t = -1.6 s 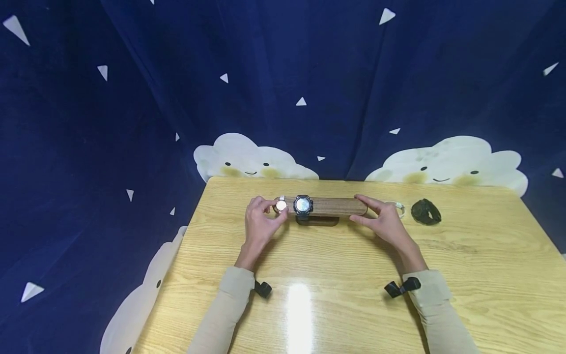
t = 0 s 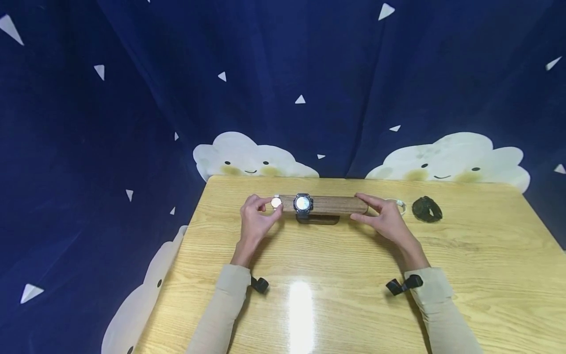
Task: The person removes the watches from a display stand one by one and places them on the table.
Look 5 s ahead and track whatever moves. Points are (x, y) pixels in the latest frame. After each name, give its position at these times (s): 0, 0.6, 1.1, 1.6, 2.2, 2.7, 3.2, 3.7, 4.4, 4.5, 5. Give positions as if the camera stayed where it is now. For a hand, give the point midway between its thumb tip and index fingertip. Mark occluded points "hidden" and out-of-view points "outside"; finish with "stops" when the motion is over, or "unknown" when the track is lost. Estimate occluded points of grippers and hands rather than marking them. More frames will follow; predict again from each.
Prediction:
small white-faced watch with pale strap: (276, 203) (272, 202) (269, 201) (268, 202) (266, 201) (265, 201) (264, 201) (265, 204) (263, 206) stops
left hand: (280, 203) (276, 202) (273, 202) (272, 202) (270, 201) (268, 201) (267, 202) (268, 204) (266, 205) stops

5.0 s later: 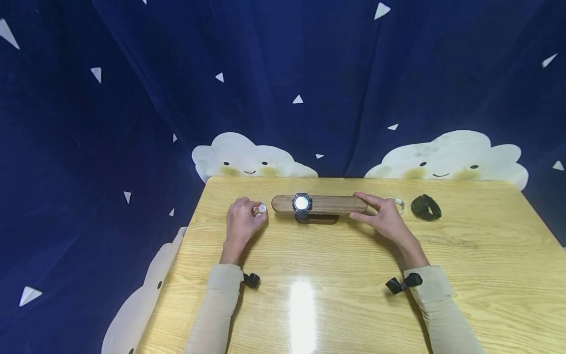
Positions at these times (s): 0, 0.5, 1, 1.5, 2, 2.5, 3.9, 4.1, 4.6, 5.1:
small white-faced watch with pale strap: (261, 209) (260, 212) (258, 211) (255, 212) (254, 211) (248, 214) stops
left hand: (264, 209) (262, 210) (259, 211) (257, 213) (257, 205) (265, 196) (299, 204) (300, 205) (303, 206) (305, 206)

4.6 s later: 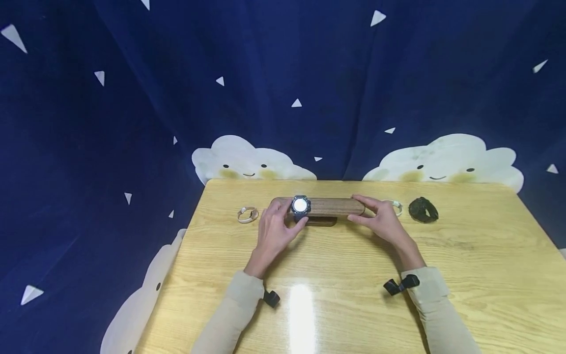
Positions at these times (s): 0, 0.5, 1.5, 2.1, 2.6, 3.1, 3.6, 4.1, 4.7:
chunky black sports watch: (301, 206) (300, 205) (299, 206) (292, 205) (288, 206) (286, 205) (281, 205) stops
left hand: (301, 208) (304, 208) (303, 207) (295, 207) (292, 207) (289, 207) (286, 207) (283, 206) (281, 206)

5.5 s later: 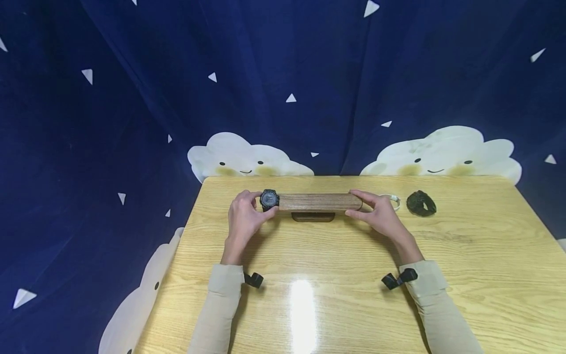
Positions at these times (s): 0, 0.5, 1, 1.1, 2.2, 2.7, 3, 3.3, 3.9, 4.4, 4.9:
chunky black sports watch: (270, 200) (267, 199) (263, 198) (262, 198) (255, 196) (250, 196) (248, 196) (243, 196) (235, 196) (226, 197) (221, 199)
left hand: (273, 201) (270, 200) (267, 199) (266, 199) (258, 198) (253, 198) (251, 197) (247, 197) (239, 197) (230, 199) (225, 200)

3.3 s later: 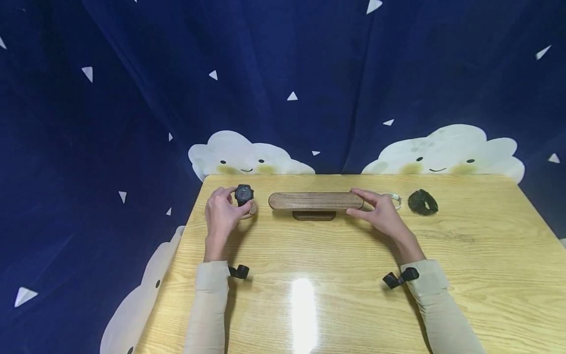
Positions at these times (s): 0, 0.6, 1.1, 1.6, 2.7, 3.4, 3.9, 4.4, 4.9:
chunky black sports watch: (244, 195) (235, 195) (227, 196) (222, 197) (219, 202) (221, 203) stops
left hand: (248, 196) (240, 196) (231, 197) (226, 198) (223, 203) (225, 204) stops

